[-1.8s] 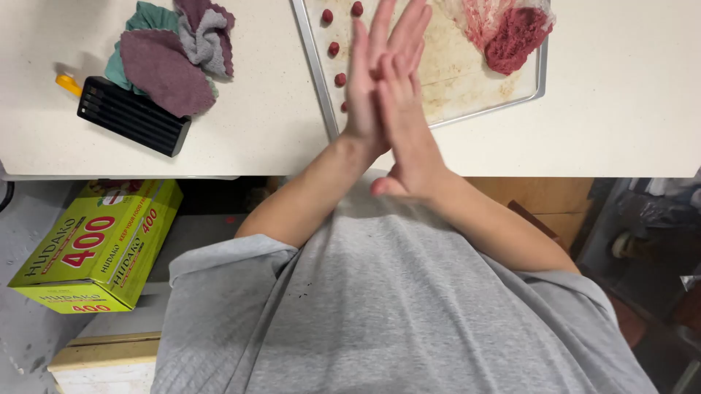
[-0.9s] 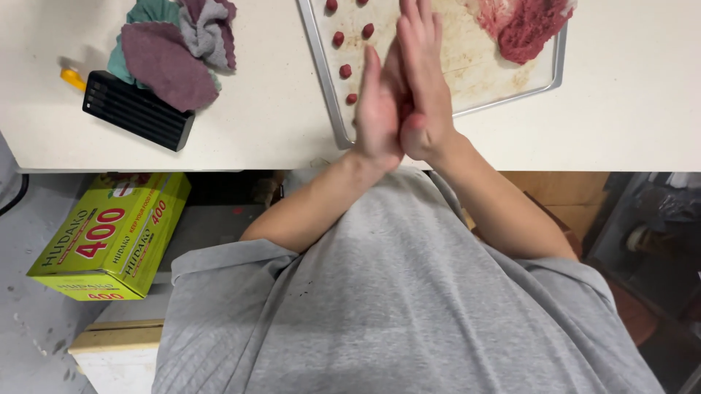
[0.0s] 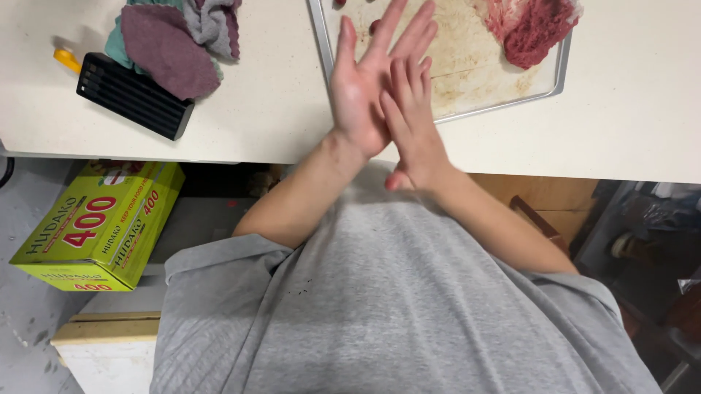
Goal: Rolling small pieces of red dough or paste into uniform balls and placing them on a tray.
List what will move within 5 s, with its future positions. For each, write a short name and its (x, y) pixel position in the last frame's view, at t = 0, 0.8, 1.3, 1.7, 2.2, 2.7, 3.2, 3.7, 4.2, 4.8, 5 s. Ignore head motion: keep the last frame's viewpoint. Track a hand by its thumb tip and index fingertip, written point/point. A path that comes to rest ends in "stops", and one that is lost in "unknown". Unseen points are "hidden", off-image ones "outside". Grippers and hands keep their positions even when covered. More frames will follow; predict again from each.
small red dough ball: hidden (395, 104) (434, 104) (437, 125) (479, 148) (537, 141) (575, 137) (558, 119) (472, 159) (386, 141) (387, 141)
left hand: (341, 25)/outside (362, 46)/(400, 28) (360, 43)/(406, 29) (392, 59)/(435, 45) (477, 161)/(489, 140) (525, 106)/(526, 93) (535, 67)/(535, 57) (576, 70)/(594, 50) (472, 99)/(528, 85) (341, 76)/(413, 47) (372, 93)/(415, 45)
right hand: (391, 184)/(382, 92) (387, 112)/(396, 91) (441, 97)/(432, 100) (439, 125)/(440, 120) (492, 150)/(480, 141) (552, 147)/(549, 140) (591, 140)/(586, 135) (574, 124)/(571, 115) (473, 158)/(497, 147) (438, 158)/(443, 120) (389, 176)/(375, 91)

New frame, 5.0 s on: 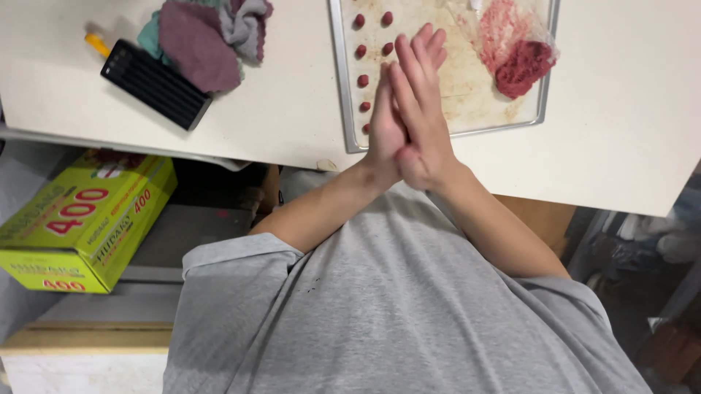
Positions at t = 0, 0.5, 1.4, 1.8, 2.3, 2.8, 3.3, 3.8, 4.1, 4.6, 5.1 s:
small red dough ball: (397, 122) (399, 120) (384, 94) (379, 87) (376, 89) (378, 89) (379, 91) (367, 95) stops
left hand: (389, 71)/(426, 36) (344, 48)/(388, 3) (310, 28)/(354, 12) (279, 36)/(299, 23) (255, 44)/(278, 25) (258, 49)/(276, 31) (276, 43)/(292, 28) (264, 45)/(281, 27) (261, 40)/(280, 26) (276, 36)/(300, 29) (272, 33)/(299, 30)
right hand: (401, 141)/(394, 64) (404, 122)/(407, 59) (365, 103)/(356, 67) (375, 91)/(381, 80) (380, 94)/(377, 86) (384, 93)/(384, 86) (429, 99)/(431, 94) (372, 94)/(372, 88) (372, 97)/(377, 80) (479, 56)/(476, 42) (488, 69)/(483, 64)

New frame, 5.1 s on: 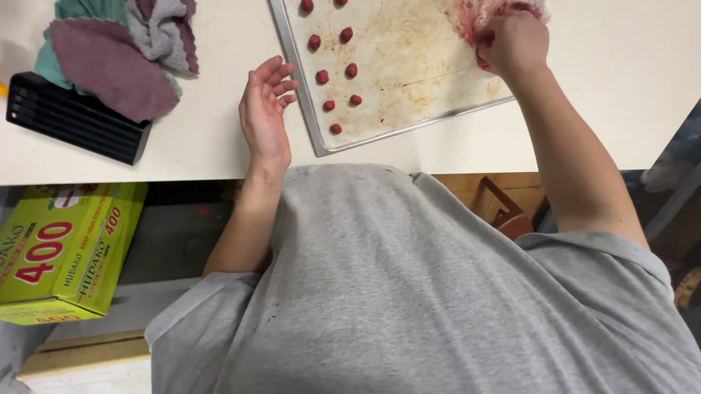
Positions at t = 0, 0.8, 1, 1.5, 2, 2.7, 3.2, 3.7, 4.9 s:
small red dough ball: hidden (415, 140) (429, 148) (498, 119) (507, 88) (519, 52) (443, 110) (378, 105) (426, 95)
left hand: (250, 75)/(279, 59) (395, 73)/(445, 65) (425, 88)/(472, 88) (479, 56)/(524, 57) (430, 54)/(451, 50) (431, 49)/(451, 38) (425, 58)/(474, 52) (346, 43)/(399, 35) (421, 48)/(438, 40)
right hand: (488, 48)/(483, 43) (426, 152)/(422, 141) (429, 151)/(437, 139) (506, 138)/(507, 114) (528, 46)/(539, 38) (526, 53)/(520, 42) (441, 120)/(452, 109) (404, 132)/(391, 116) (439, 107)/(450, 98)

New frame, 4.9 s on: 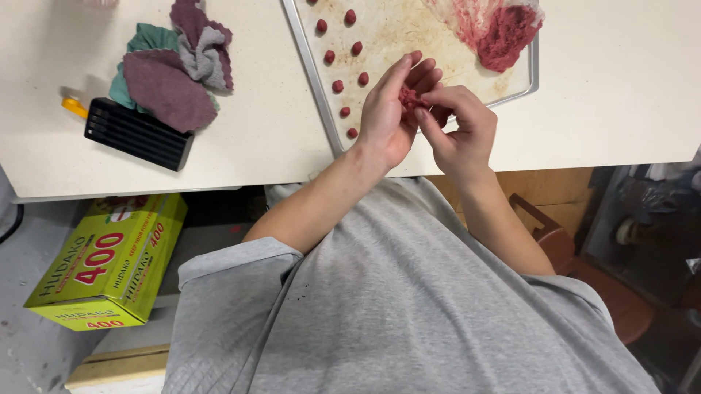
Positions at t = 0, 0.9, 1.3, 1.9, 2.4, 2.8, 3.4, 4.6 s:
small red dough ball: (409, 100) (446, 71) (457, 68) (433, 105) (424, 123) (421, 143) (395, 144) (385, 120)
left hand: (401, 61)/(418, 56) (426, 32)/(460, 25) (436, 27)/(476, 16) (404, 31)/(460, 12) (398, 57)/(446, 38) (392, 59)/(439, 46) (360, 67)/(407, 54) (353, 61)/(398, 46)
right hand: (418, 108)/(426, 99) (520, 43)/(513, 38) (541, 47)/(535, 36) (480, 178)/(441, 102) (446, 156)/(432, 109) (427, 145)/(426, 131) (402, 152)/(397, 144) (404, 139)/(388, 123)

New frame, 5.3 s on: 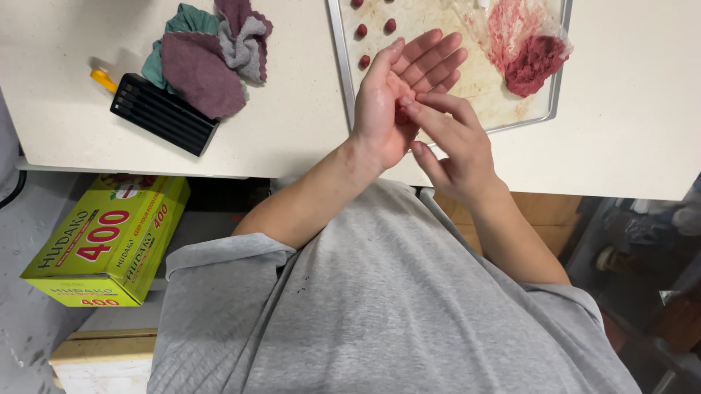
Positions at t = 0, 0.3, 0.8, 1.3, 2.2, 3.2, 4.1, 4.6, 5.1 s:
small red dough ball: (403, 109) (398, 105) (397, 108) (395, 120) hidden (398, 127) (387, 131) (384, 142) (400, 147)
left hand: (395, 44)/(442, 34) (379, 38)/(429, 26) (371, 39)/(426, 33) (367, 49)/(425, 32) (349, 44)/(398, 21) (357, 75)/(396, 41) (342, 42)/(382, 8) (335, 50)/(383, 27) (352, 66)/(386, 54)
right hand: (412, 141)/(411, 105) (443, 128)/(444, 112) (421, 126)/(425, 117) (407, 132)/(410, 75) (404, 162)/(394, 65) (422, 142)/(410, 56) (415, 185)/(403, 75) (384, 165)/(394, 115) (393, 151)/(399, 136)

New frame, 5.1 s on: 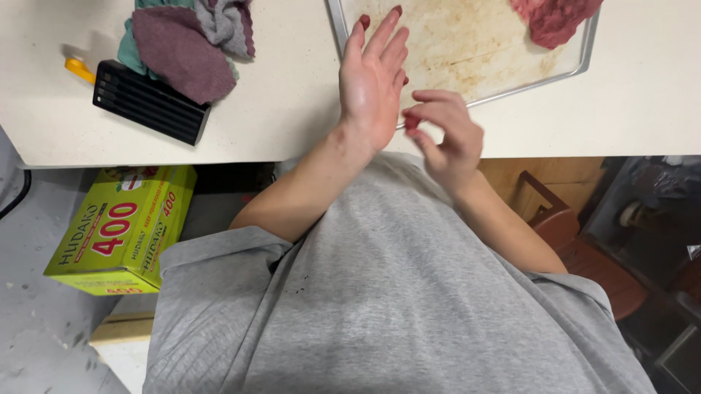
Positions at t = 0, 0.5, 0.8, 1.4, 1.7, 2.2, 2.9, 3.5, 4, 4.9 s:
small red dough ball: (412, 121) (405, 100) (402, 100) (394, 102) stops
small red dough piece: hidden hidden hidden hidden hidden hidden hidden (439, 88) (416, 112) (532, 104)
left hand: (355, 27)/(394, 10) (276, 37)/(308, 4) (273, 37)/(303, 4) (273, 42)/(304, 8) (279, 39)/(317, 8) (308, 37)/(346, 13) (300, 25)/(339, 2) (422, 37)/(464, 33) (423, 69)/(467, 71) (512, 68)/(564, 27)
right hand: (405, 126)/(411, 109) (403, 105)/(407, 96) (403, 108)/(405, 96) (436, 99)/(438, 87) (436, 91)/(440, 87) (561, 24)/(567, 16) (544, 28)/(544, 21) (436, 97)/(440, 81) (413, 124)/(425, 111) (556, 134)/(546, 38)

